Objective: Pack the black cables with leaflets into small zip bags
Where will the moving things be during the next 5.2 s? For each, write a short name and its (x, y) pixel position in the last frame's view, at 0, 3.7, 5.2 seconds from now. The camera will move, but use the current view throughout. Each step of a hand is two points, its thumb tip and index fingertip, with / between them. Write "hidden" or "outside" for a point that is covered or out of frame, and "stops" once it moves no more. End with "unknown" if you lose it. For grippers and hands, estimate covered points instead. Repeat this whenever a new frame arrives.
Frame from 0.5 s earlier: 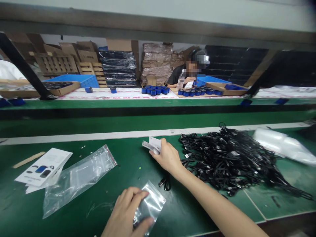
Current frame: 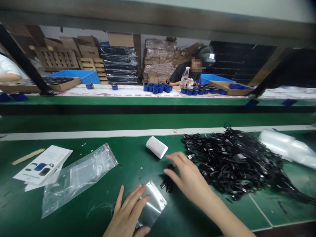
small clear zip bag: (151, 205) (129, 181) (132, 183)
left hand: (143, 221)/(151, 199) (122, 190)/(124, 196) (124, 201)/(126, 208)
right hand: (166, 172)/(165, 160) (167, 187)/(166, 197) unknown

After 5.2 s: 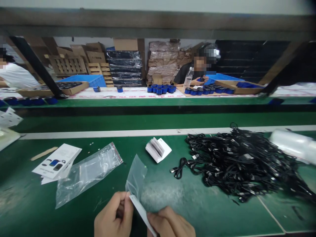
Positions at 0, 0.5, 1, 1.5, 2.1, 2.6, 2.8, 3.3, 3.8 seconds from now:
small clear zip bag: (136, 179) (137, 190) (141, 197) (140, 196) (135, 200) (137, 196) (139, 194) (139, 189) (144, 191)
white printed leaflet: hidden (141, 194) (138, 194) (136, 193) (132, 198) (136, 195) (137, 192) (138, 187) (143, 188)
coiled black USB cable: (179, 168) (179, 168) (179, 168) (161, 198) (154, 206) (153, 214) (153, 206) (153, 204) (147, 198)

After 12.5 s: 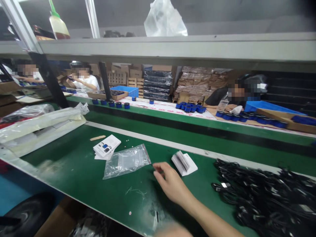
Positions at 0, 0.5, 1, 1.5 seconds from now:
left hand: (158, 220)/(164, 210) (118, 163)/(108, 151) (119, 165)/(109, 152) (115, 163)/(104, 152)
right hand: (156, 171)/(152, 167) (139, 154)/(140, 153) (136, 160)/(137, 158) (147, 157)/(147, 159)

